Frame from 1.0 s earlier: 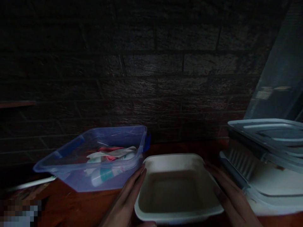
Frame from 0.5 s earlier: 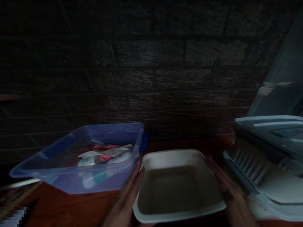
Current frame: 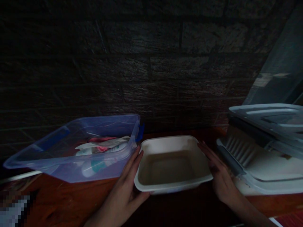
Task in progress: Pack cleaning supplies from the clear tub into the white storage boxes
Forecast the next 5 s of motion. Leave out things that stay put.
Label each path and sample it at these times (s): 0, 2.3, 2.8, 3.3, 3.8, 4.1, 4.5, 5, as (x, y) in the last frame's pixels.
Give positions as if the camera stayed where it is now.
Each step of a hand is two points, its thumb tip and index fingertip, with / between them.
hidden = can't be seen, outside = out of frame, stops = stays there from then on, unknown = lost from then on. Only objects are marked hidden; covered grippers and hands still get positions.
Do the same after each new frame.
pink cloth with grey trim: (101, 143) (101, 143) (99, 141) (98, 140) (90, 125) (80, 113) (118, 114) (157, 110)
left hand: (146, 183)/(143, 155) (104, 133)/(107, 130) unknown

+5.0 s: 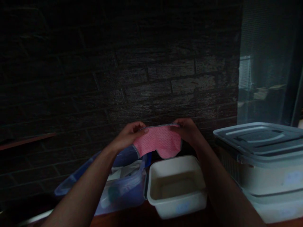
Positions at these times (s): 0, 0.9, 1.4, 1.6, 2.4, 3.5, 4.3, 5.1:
pink cloth with grey trim: (159, 140) (169, 141) (166, 148) (165, 145) (168, 144) (164, 155) (169, 150) (174, 161)
left hand: (149, 130)/(148, 132) (146, 131)/(148, 132) (138, 130)/(142, 130) (138, 131)/(140, 130) (140, 132)/(140, 132) (137, 130)/(140, 136) (145, 135)/(146, 140) (170, 147)/(171, 141)
right hand: (169, 127)/(172, 130) (192, 116)/(194, 118) (190, 118)/(189, 121) (191, 118)/(189, 121) (194, 116)/(191, 118) (170, 142)/(168, 132) (183, 123)/(184, 123) (166, 136)/(166, 143)

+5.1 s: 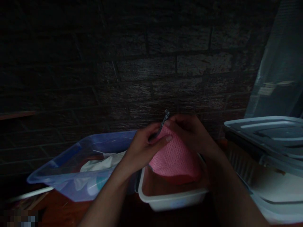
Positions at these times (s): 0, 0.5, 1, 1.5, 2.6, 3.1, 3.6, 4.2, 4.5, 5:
pink cloth with grey trim: (174, 156) (157, 152) (165, 139) (175, 148) (171, 152) (165, 141) (164, 136) (171, 135) (169, 142) (175, 154)
left hand: (171, 138)/(172, 130) (127, 114)/(128, 122) (132, 118)/(132, 118) (141, 122)/(128, 109) (156, 137)/(153, 146) (138, 124)/(140, 125) (127, 116)/(127, 113) (136, 119)/(137, 126) (130, 116)/(132, 127) (145, 122)/(150, 120)
right hand: (167, 123)/(166, 132) (168, 135)/(177, 143) (189, 105)/(188, 113) (187, 107)/(184, 103) (187, 107)/(187, 117) (197, 102)/(196, 112) (194, 106)/(191, 110) (205, 103)/(202, 106) (201, 102)/(198, 106) (176, 113)/(174, 114)

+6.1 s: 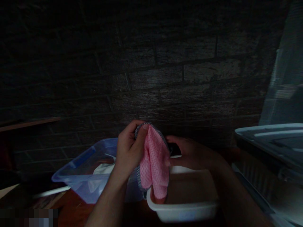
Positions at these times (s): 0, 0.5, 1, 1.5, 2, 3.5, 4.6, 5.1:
pink cloth with grey trim: (154, 161) (157, 151) (169, 147) (177, 157) (166, 143) (159, 140) (183, 171) (182, 174)
left hand: (147, 126)/(150, 128) (133, 121)/(136, 127) (137, 121)/(140, 128) (158, 155)/(162, 141) (146, 126)/(149, 131) (124, 137)/(128, 141) (158, 153)/(164, 154) (160, 156)/(166, 151)
right hand: (168, 164)/(162, 143) (186, 125)/(185, 127) (201, 114)/(198, 113) (206, 110)/(205, 123) (198, 116)/(197, 125) (196, 130)/(193, 133) (208, 155)/(194, 155) (203, 156)/(191, 155)

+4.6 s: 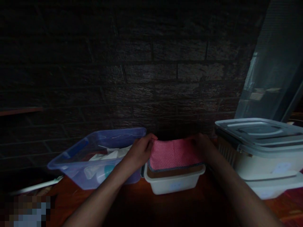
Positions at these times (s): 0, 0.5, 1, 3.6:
pink cloth with grey trim: (174, 154) (173, 157) (170, 162) hidden
left hand: (154, 140)/(159, 141) (155, 143)/(160, 139) (156, 148)/(163, 143) unknown
right hand: (193, 142)/(183, 143) (190, 143)/(180, 143) (184, 148)/(177, 149) unknown

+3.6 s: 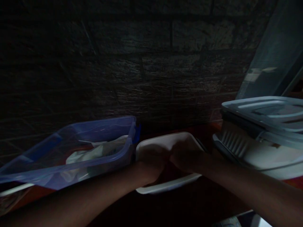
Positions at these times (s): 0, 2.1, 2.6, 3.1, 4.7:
pink cloth with grey trim: hidden hidden (173, 170) (171, 172) (168, 160)

